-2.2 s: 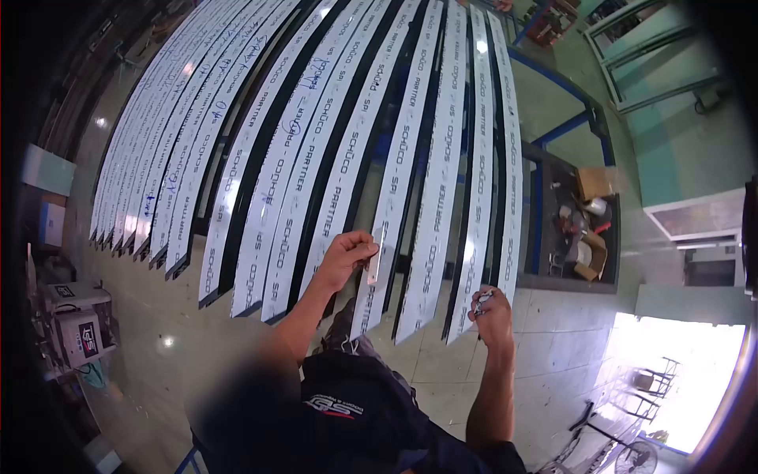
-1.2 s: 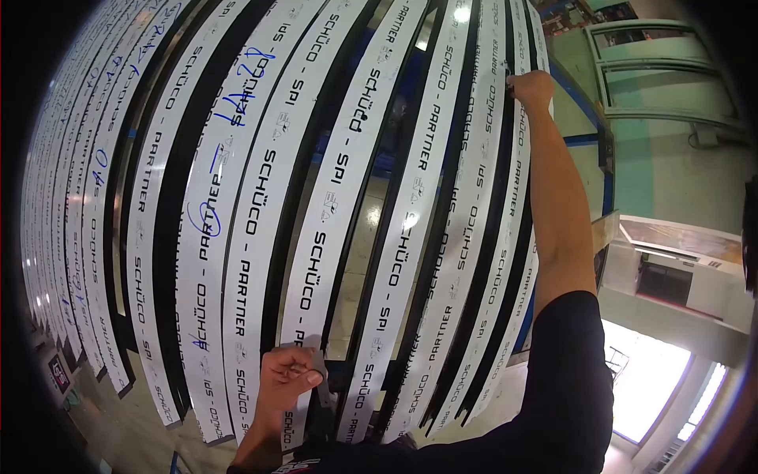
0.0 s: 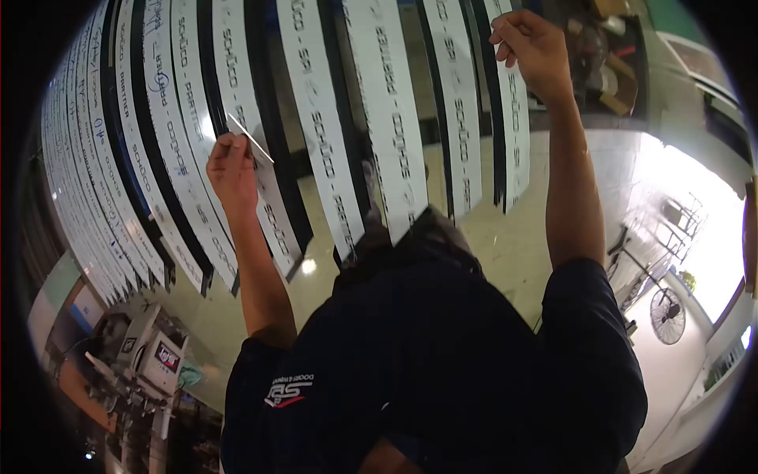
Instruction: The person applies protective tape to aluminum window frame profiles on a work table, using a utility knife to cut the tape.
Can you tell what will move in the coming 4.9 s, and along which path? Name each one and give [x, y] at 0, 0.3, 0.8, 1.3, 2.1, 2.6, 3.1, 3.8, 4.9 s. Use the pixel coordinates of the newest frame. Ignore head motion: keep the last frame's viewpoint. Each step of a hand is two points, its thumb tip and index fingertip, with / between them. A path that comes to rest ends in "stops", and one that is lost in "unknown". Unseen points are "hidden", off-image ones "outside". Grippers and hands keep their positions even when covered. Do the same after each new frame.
silver utility knife blade: [250, 140] [321, 253] [305, 257] [207, 259] [250, 254] [294, 253] [304, 247] [317, 246] [340, 240]
left hand: [238, 142]/[239, 139] [310, 250]/[312, 249] [297, 255]/[298, 253] [202, 260]/[205, 257] [244, 251]/[248, 251] [293, 252]/[291, 252] [302, 242]/[301, 243] [314, 244]/[311, 244] [336, 247]/[333, 238]
right hand: [500, 24]/[493, 27] [472, 212]/[473, 215] [395, 277]/[397, 272] [341, 265]/[345, 260] [342, 271]/[344, 263] [348, 268]/[351, 263] [343, 264]/[346, 262] [341, 271]/[342, 263] [343, 264]/[346, 264]

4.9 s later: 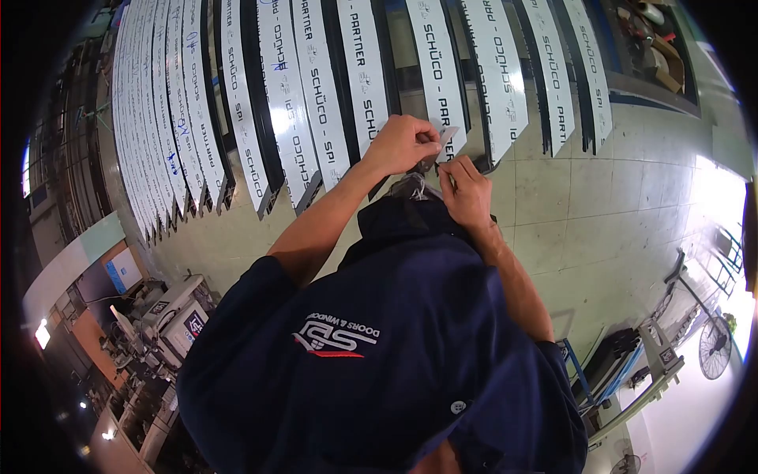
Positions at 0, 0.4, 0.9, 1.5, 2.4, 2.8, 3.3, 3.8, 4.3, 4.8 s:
silver utility knife blade: [442, 143] [445, 144] [447, 143] [447, 143] [451, 131] [450, 130] [456, 134] [449, 141] stops
right hand: [441, 172]/[446, 169] [442, 170]/[447, 169] [443, 170]/[449, 168] [487, 132]/[491, 133] [591, 123]/[585, 119] [462, 127]/[473, 122] [585, 85]/[579, 84] [526, 156]/[514, 171] [498, 162]/[504, 160] [497, 162]/[504, 159]

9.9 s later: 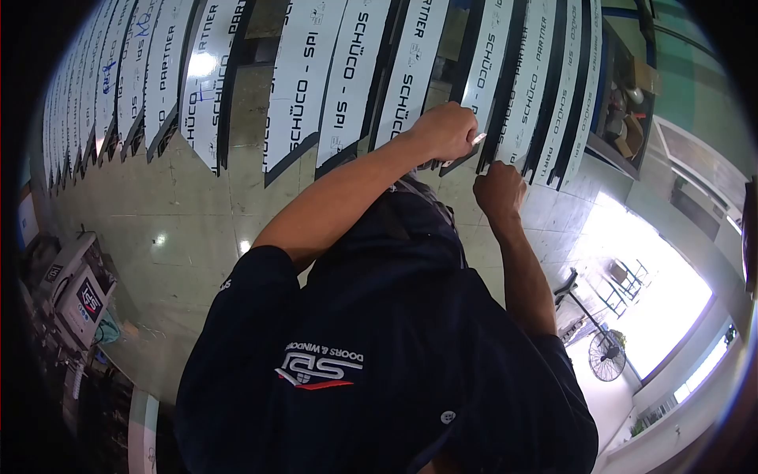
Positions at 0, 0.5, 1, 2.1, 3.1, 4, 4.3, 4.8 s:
silver utility knife blade: [470, 146] [469, 146] [469, 146] [472, 148] [507, 166] [507, 162] [515, 155] [520, 154]
left hand: [465, 146]/[463, 145] [465, 146]/[461, 144] [466, 147]/[461, 143] [475, 150]/[466, 146] [507, 166]/[501, 160] [508, 164]/[503, 158] [513, 159]/[507, 153] [520, 159]/[515, 151]
right hand: [487, 179]/[492, 182] [487, 181]/[494, 188] [488, 178]/[494, 180] [504, 179]/[505, 179] [498, 183]/[501, 184] [557, 167]/[553, 167] [558, 172]/[552, 173] [551, 167]/[545, 168]

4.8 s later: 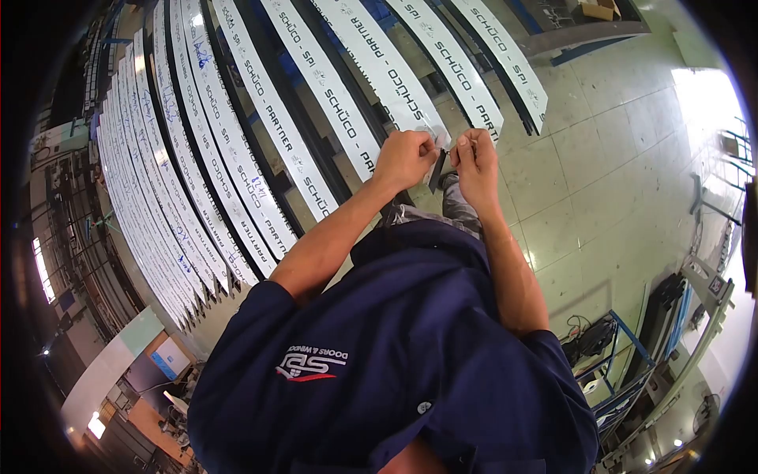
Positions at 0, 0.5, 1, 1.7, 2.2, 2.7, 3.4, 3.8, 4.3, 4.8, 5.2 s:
silver utility knife blade: [436, 149] [433, 155] [435, 152] [435, 154] [434, 156] [433, 154] [477, 132] [487, 132] [490, 135] [491, 131] [488, 129]
crumpled wad of tape scraps: [465, 148] [448, 149] hidden hidden hidden hidden [504, 158] [505, 161] [504, 165] [496, 154] [561, 100]
left hand: [437, 155]/[430, 151] [436, 154]/[430, 150] [436, 154]/[428, 152] [435, 154]/[427, 153] [434, 154]/[428, 152] [435, 153]/[428, 151] [478, 130]/[469, 130] [489, 133]/[480, 131] stops
right hand: [462, 137]/[461, 143] [447, 151]/[448, 141] [566, 74]/[554, 83] [494, 157]/[500, 156] [510, 146]/[508, 141] [493, 156]/[497, 149] [491, 152]/[495, 144] [495, 155]/[497, 152] [493, 157]/[497, 156] [492, 153]/[496, 148] [573, 88]/[564, 92]

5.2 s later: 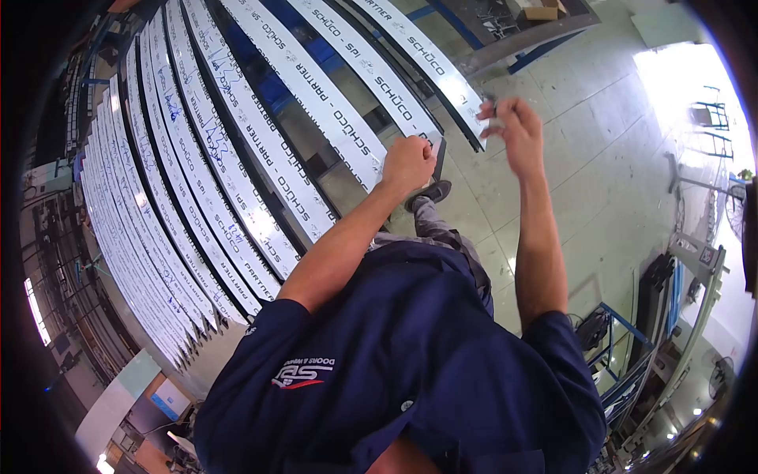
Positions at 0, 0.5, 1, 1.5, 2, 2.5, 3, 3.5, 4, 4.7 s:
silver utility knife blade: [432, 154] [432, 156] [444, 167] [460, 162] [463, 141] [474, 123] [480, 121] [478, 118] [471, 139] [464, 169]
crumpled wad of tape scraps: [493, 116] [497, 195] hidden hidden hidden [498, 144] [498, 147] hidden hidden [525, 167]
left hand: [431, 160]/[424, 160] [433, 158]/[425, 159] [445, 162]/[439, 165] [459, 155]/[454, 160] [463, 135]/[458, 141] [476, 120]/[467, 122] [482, 120]/[473, 122] [478, 121]/[470, 121] [472, 132]/[467, 136] [445, 165]/[457, 172]
right hand: [503, 102]/[496, 107] [501, 186]/[497, 186] [488, 147]/[493, 145] [495, 128]/[496, 124] [488, 144]/[490, 138] [488, 142]/[489, 133] [488, 142]/[495, 141] [548, 41]/[546, 43] [546, 148]/[545, 150] [515, 142]/[493, 114]

